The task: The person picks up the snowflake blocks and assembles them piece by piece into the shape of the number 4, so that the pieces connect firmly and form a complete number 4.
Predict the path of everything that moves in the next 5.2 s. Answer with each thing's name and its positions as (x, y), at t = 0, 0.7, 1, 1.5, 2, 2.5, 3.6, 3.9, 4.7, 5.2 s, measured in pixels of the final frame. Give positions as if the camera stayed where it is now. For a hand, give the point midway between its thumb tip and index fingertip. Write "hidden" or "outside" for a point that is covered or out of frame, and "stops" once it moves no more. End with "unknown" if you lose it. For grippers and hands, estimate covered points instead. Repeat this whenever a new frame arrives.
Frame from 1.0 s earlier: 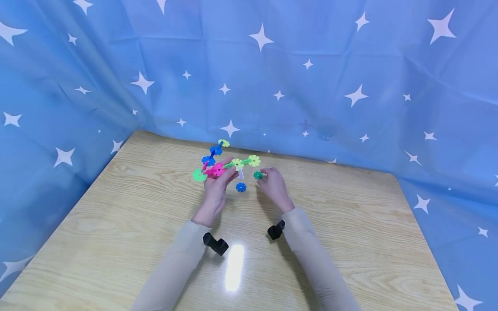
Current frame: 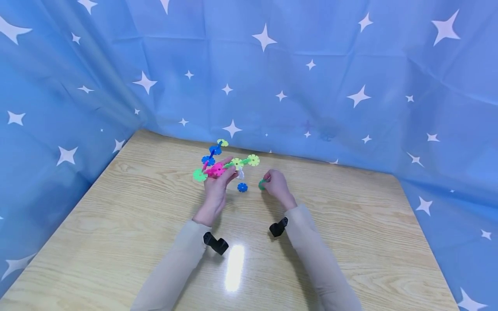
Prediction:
multicolored snowflake block assembly: (222, 167) (224, 167) (225, 167) (225, 167) (225, 167) (225, 168) (232, 166) (233, 165) (230, 161) (228, 159)
dark green snowflake block: (262, 185) (253, 187) (250, 185) (249, 183) (247, 183) (247, 184) (251, 182) (251, 182) (245, 180) (242, 178)
left hand: (240, 162) (242, 163) (242, 163) (242, 163) (244, 163) (244, 163) (251, 169) (252, 169) (244, 170) (244, 169)
right hand: (269, 182) (262, 186) (260, 187) (258, 185) (256, 186) (256, 187) (260, 186) (261, 187) (256, 186) (250, 178)

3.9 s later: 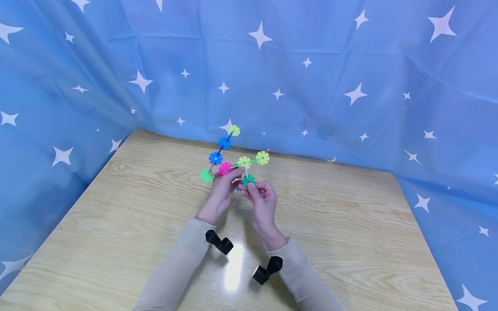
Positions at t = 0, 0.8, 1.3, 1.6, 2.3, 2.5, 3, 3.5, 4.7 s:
dark green snowflake block: (248, 181) (242, 179) (239, 177) (239, 179) (237, 180) (238, 180) (240, 180) stops
white snowflake block: hidden hidden hidden hidden hidden (267, 159) (269, 147) (251, 155) (246, 156)
right hand: (258, 186) (253, 185) (247, 176) (247, 178) (254, 171) (268, 162) (278, 144) (259, 152) (252, 159)

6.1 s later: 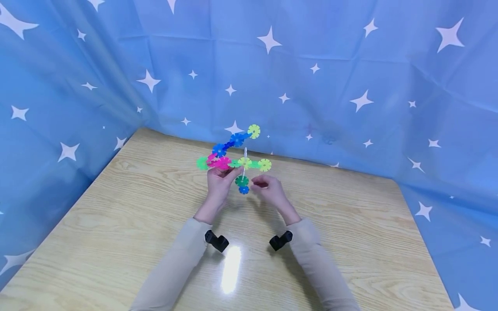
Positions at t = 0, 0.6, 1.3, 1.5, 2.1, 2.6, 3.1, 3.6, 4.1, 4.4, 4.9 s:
multicolored snowflake block assembly: (230, 161) (229, 161) (232, 162) (233, 162) (236, 163) (237, 165) (239, 169) (244, 168) (241, 166) (245, 168) hidden
dark green snowflake block: (242, 181) (241, 181) (242, 183) (243, 183) (245, 184) (246, 187) (248, 191) (249, 191) (250, 187) (254, 189) hidden
white snowflake block: (246, 154) (244, 155) (247, 156) (248, 156) (253, 158) (255, 161) (256, 166) (262, 167) (258, 163) (261, 164) hidden
blue snowflake block: (244, 189) (245, 190) (273, 172) (278, 158) (261, 148) (257, 152) (260, 157) (266, 159) (261, 152) (264, 154) hidden
white snowflake block: (244, 172) (243, 173) (244, 174) (246, 174) (249, 176) (250, 178) (251, 182) (254, 183) (254, 178) (257, 180) hidden
left hand: (247, 168) (245, 168) (247, 170) (248, 170) (252, 172) (254, 174) (255, 178) (258, 179) (257, 176) (261, 176) unknown
right hand: (258, 183) (251, 192) (279, 168) (286, 155) (271, 145) (266, 150) (270, 156) (271, 156) (274, 164) (268, 174) unknown

